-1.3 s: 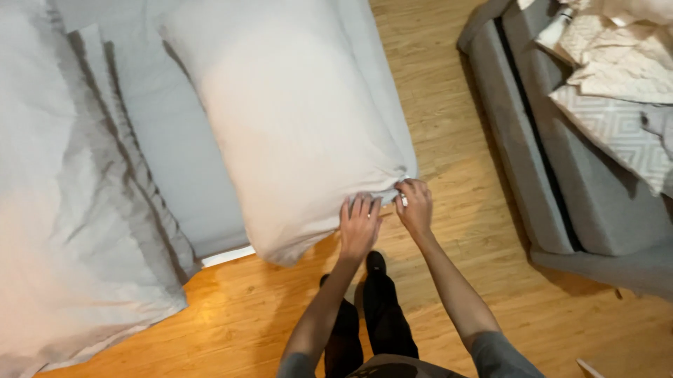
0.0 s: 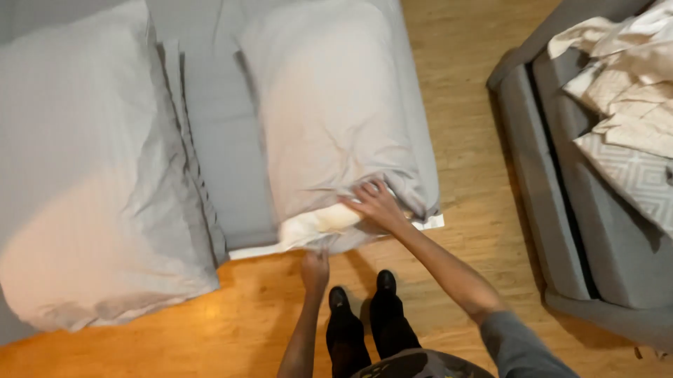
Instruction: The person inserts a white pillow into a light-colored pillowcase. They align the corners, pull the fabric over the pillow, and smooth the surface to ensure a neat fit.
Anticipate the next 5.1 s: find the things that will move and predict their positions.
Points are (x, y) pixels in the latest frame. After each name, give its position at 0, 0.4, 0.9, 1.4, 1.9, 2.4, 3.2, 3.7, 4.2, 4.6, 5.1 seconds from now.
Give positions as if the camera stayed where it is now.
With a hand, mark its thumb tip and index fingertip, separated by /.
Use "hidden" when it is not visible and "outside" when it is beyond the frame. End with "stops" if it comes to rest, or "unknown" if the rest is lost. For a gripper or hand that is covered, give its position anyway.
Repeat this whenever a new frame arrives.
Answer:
pillow in light pillowcase: (331, 118) (334, 122) (333, 119) (334, 138) (333, 132) (335, 135) (335, 135) (335, 135) (335, 135) (337, 139) (170, 91)
left hand: (321, 248)/(319, 254) (329, 227)/(319, 212) (301, 202)/(302, 198) (280, 262)/(284, 247) (300, 244)/(294, 232) (338, 127)/(327, 101) (321, 86)/(310, 69) (332, 53)/(320, 23) (309, 117)/(286, 108) (294, 130)/(286, 136) (33, 76)/(18, 69)
right hand: (353, 220)/(339, 202) (381, 211)/(378, 192) (408, 191)/(403, 189) (405, 245)/(397, 229) (387, 217)/(387, 204) (351, 124)/(360, 104) (340, 88)/(344, 70) (353, 53)/(354, 39) (384, 115)/(401, 96) (375, 106)/(384, 102) (275, 45)/(287, 75)

